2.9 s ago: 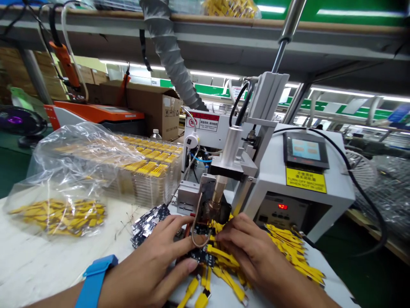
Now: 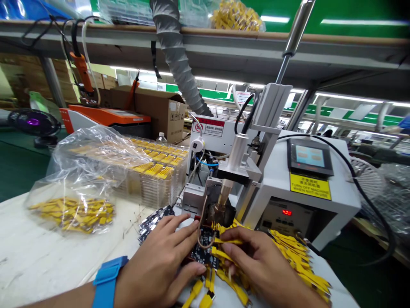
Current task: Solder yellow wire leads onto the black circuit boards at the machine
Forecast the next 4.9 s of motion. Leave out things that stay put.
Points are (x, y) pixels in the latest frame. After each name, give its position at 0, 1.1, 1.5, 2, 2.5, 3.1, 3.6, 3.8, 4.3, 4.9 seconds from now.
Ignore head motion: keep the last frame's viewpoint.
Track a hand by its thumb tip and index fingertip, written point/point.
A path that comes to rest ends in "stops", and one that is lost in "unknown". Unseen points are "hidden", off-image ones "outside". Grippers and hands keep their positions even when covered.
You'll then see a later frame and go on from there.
black circuit board: (205, 252) (162, 225) hidden hidden hidden hidden hidden hidden hidden hidden
black circuit board: hidden hidden (165, 228) (202, 249) (202, 250) (203, 250) (203, 253) stops
yellow wire lead: hidden hidden hidden hidden (243, 239) (220, 242) stops
left hand: (202, 264)/(209, 235) (160, 236)/(175, 217) (172, 246)/(179, 212) (202, 265)/(209, 212) (196, 263)/(208, 229) (196, 263)/(209, 235) (197, 261)/(208, 236) (196, 263)/(208, 234) (195, 260)/(212, 235) (202, 264)/(218, 237)
right hand: (224, 243)/(219, 244) (224, 283)/(216, 273) (267, 247)/(263, 259) (258, 244)/(252, 244) (243, 242)/(241, 250) (231, 248)/(216, 247) (229, 245)/(216, 243) (230, 245)/(216, 241) (233, 245)/(218, 241) (233, 248)/(217, 244)

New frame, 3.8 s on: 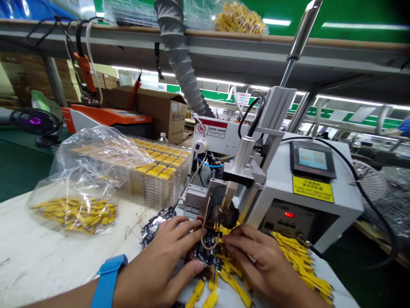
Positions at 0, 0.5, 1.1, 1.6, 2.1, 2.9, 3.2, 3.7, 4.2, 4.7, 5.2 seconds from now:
left hand: (199, 265)/(211, 235) (198, 261)/(216, 237) (205, 265)/(221, 238) (202, 263)/(220, 241) (204, 264)/(219, 243) (207, 265)/(215, 234) (204, 263)/(216, 233) (205, 264)/(215, 233) (204, 267)/(212, 232) (202, 264)/(213, 233) (199, 265)/(209, 232)
right hand: (234, 246)/(219, 243) (237, 246)/(221, 242) (237, 250)/(219, 246) (238, 250)/(219, 246) (238, 249)/(219, 244) (237, 248)/(220, 245) (236, 247)/(221, 247) (237, 249)/(223, 248) (237, 249)/(221, 245) (256, 238)/(235, 232) (301, 280)/(291, 284)

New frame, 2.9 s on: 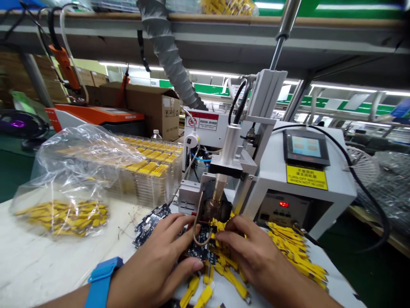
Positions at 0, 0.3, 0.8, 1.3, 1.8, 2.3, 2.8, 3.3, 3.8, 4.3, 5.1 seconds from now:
black circuit board: (201, 247) (201, 248) (199, 249) (199, 250) (198, 248) (199, 249) (199, 249) (199, 247) (202, 234) (204, 236) (205, 237)
yellow wire lead: hidden hidden hidden hidden hidden hidden hidden (223, 248) (216, 237) stops
left hand: (200, 261)/(208, 229) (198, 259)/(209, 228) (198, 260)/(207, 229) (197, 263)/(205, 227) (195, 261)/(205, 228) (193, 261)/(202, 228) (190, 264)/(201, 231) (193, 257)/(203, 232) (193, 241)/(194, 248) (193, 250)/(207, 233) (194, 243)/(210, 238)
right hand: (231, 242)/(214, 240) (229, 241)/(215, 242) (230, 243)/(216, 243) (231, 243)/(215, 240) (251, 230)/(229, 225) (296, 268)/(286, 273) (284, 264)/(273, 271) (233, 246)/(227, 250) (229, 240)/(214, 239) (233, 242)/(214, 241) (230, 242)/(214, 237)

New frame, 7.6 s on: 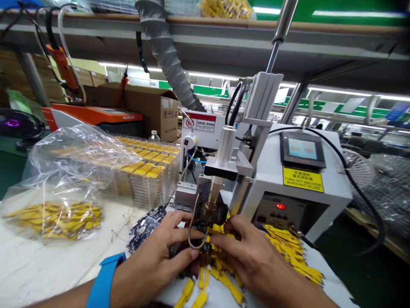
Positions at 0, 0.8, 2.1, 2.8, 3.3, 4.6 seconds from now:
left hand: (197, 251)/(209, 240) (195, 245)/(205, 228) (190, 249)/(203, 229) (191, 247)/(202, 232) stops

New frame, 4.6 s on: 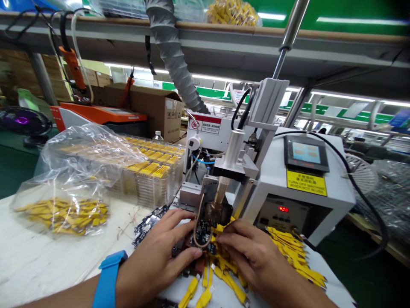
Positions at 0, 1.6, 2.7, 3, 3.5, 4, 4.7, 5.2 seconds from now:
black circuit board: (203, 235) hidden (202, 234) (204, 236) (204, 237) (201, 252) (204, 237) (204, 236)
yellow wire lead: (217, 240) hidden (216, 238) (216, 238) (217, 238) (217, 255) (217, 237) (216, 240)
left hand: (195, 245)/(207, 231) (327, 176)/(321, 157) unknown

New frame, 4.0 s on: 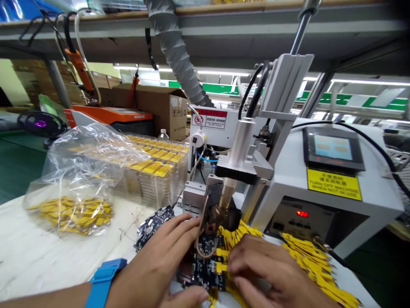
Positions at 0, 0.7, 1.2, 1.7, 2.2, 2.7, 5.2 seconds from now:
black circuit board: (205, 261) (208, 244) stops
yellow wire lead: (222, 267) (222, 246) stops
left hand: (199, 292)/(205, 233) (201, 264)/(214, 224) (202, 258)/(214, 239) (202, 257)/(215, 234) (200, 259)/(213, 233) (200, 257)/(211, 233) unknown
right hand: (241, 273)/(230, 281) (236, 252)/(219, 252) (235, 252)/(219, 253) (234, 252)/(221, 257) (235, 252)/(222, 261) (234, 253)/(221, 257) (229, 254)/(221, 253)

